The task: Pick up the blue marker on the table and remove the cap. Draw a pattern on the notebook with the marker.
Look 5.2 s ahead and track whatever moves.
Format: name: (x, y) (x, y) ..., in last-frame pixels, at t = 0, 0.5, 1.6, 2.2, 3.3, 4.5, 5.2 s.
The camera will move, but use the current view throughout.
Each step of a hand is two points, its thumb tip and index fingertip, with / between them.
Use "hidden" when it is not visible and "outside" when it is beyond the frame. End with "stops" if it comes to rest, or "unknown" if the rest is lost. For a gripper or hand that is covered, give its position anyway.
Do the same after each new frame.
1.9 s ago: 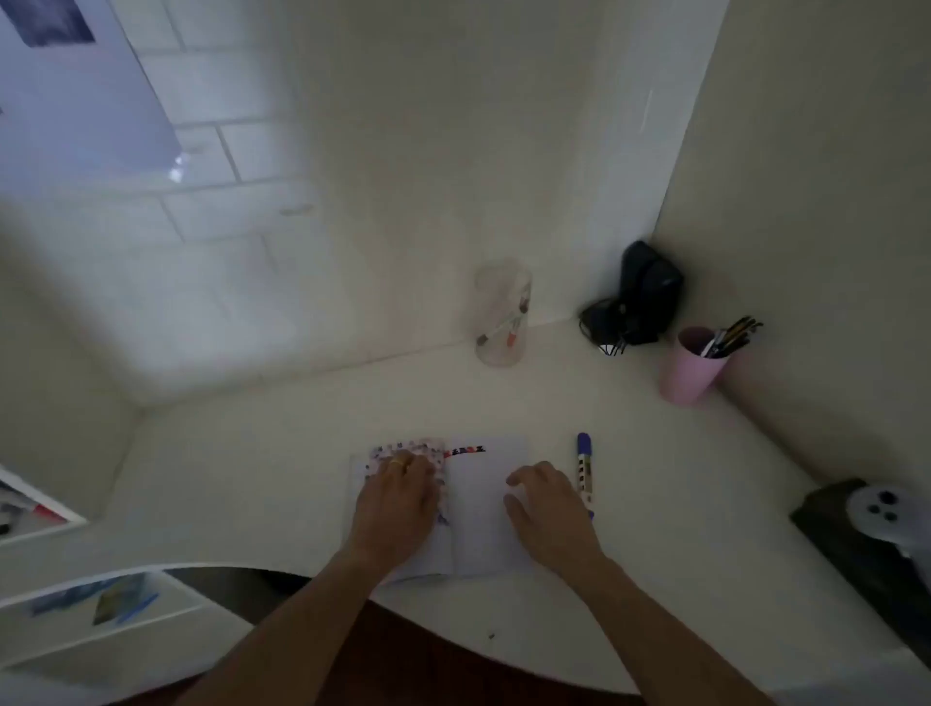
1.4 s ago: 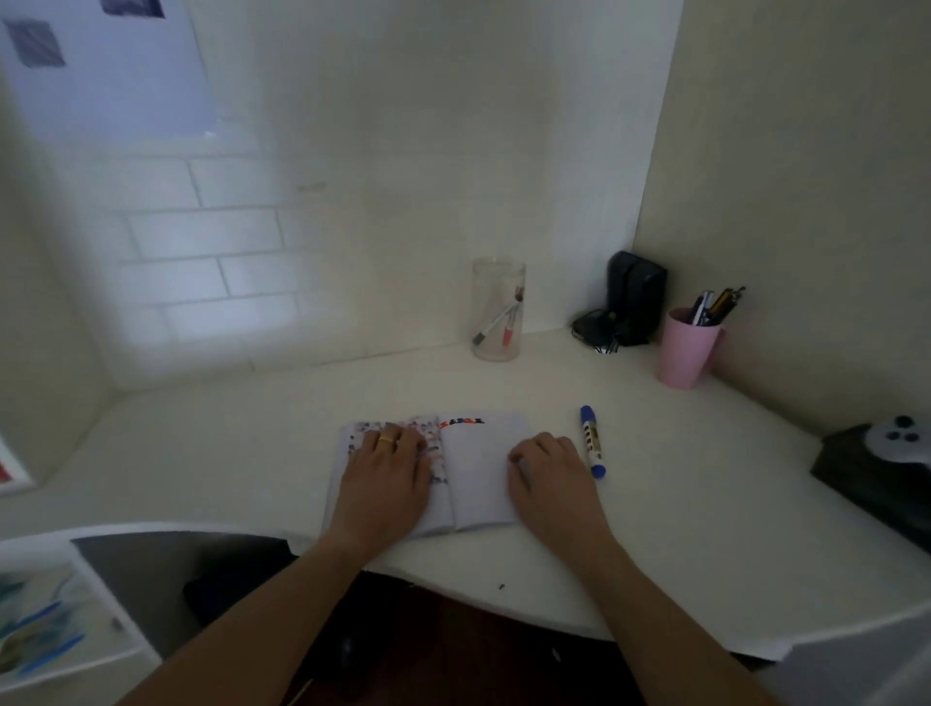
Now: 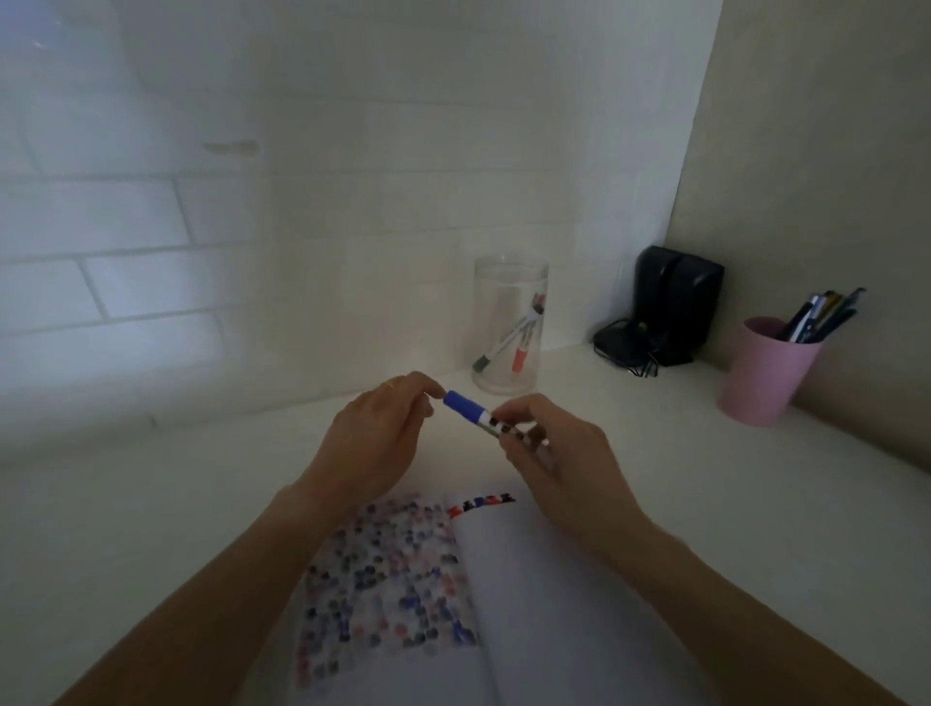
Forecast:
blue whiteboard marker: (499, 425) (511, 423) (546, 429) (634, 395) (579, 460) (580, 460) (586, 456)
blue marker cap: (463, 406) (454, 429) (508, 451) (449, 415) (475, 459) stops
left hand: (418, 398)/(438, 394) (460, 437)/(461, 424) (501, 437)/(488, 471) (440, 407)/(435, 451) (471, 456)/(485, 468) (473, 464)/(479, 473) (474, 465)/(482, 471)
right hand: (506, 436)/(494, 419) (505, 445)/(510, 414) (533, 410)/(514, 441) (610, 395)/(603, 378) (536, 477)/(539, 477) (536, 481)/(537, 482) (543, 469)/(545, 475)

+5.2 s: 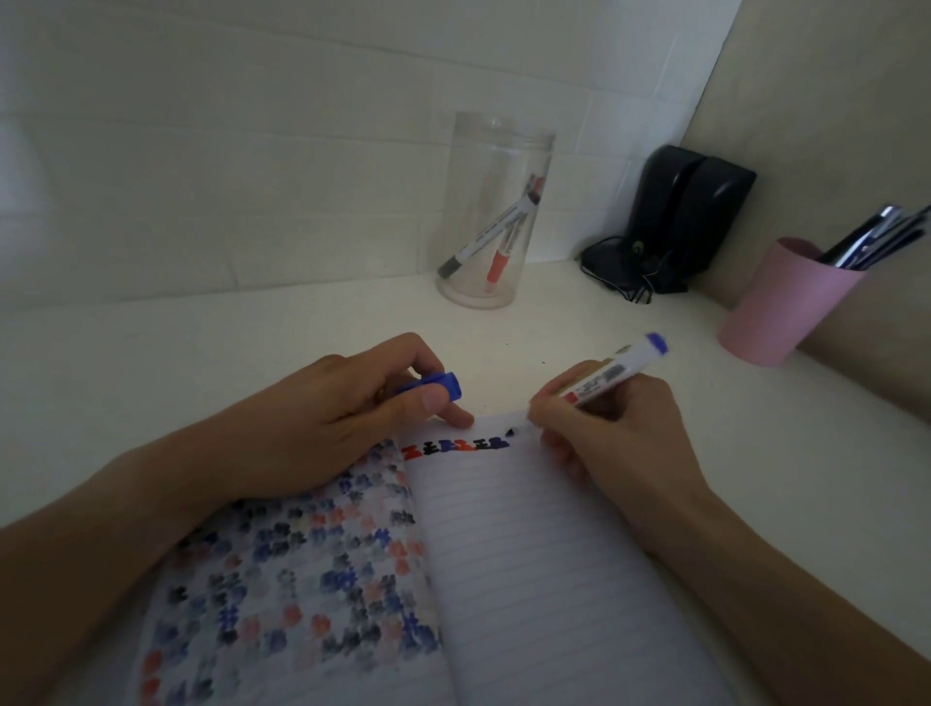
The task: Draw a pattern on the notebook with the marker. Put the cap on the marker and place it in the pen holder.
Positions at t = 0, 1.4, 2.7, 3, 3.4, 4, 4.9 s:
blue whiteboard marker: (589, 386) (549, 375) (515, 387) (508, 388) (501, 384) (548, 173) (475, 228)
blue marker cap: (438, 386) (430, 358) (432, 369) (430, 372) (423, 369) (561, 78) (473, 175)
left hand: (445, 388)/(453, 398) (445, 372)/(446, 347) (451, 373)/(457, 361) (448, 382)/(455, 361) (441, 383)/(451, 350) (369, 300)/(374, 263) (353, 295)/(363, 274)
right hand: (535, 399)/(536, 408) (547, 387)/(524, 350) (528, 406)/(519, 376) (531, 408)/(515, 374) (511, 400)/(506, 367) (550, 162)/(553, 33) (516, 91)/(511, 104)

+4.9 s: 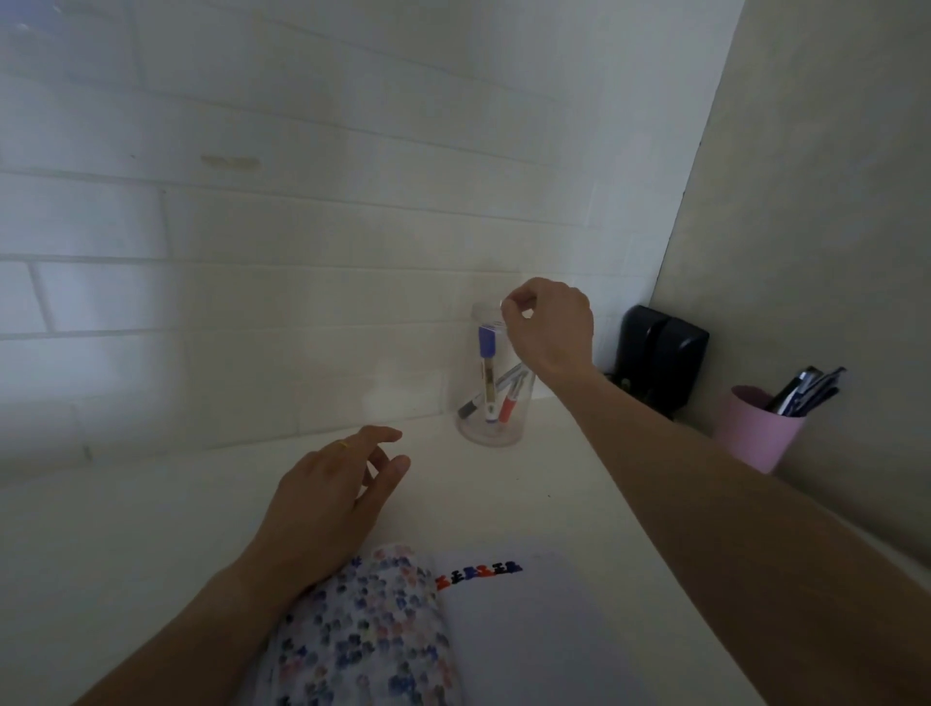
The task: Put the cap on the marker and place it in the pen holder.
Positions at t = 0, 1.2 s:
left hand: (402, 457)/(406, 434) (448, 554)/(442, 536)
right hand: (514, 298)/(511, 303) (528, 556)/(526, 534)

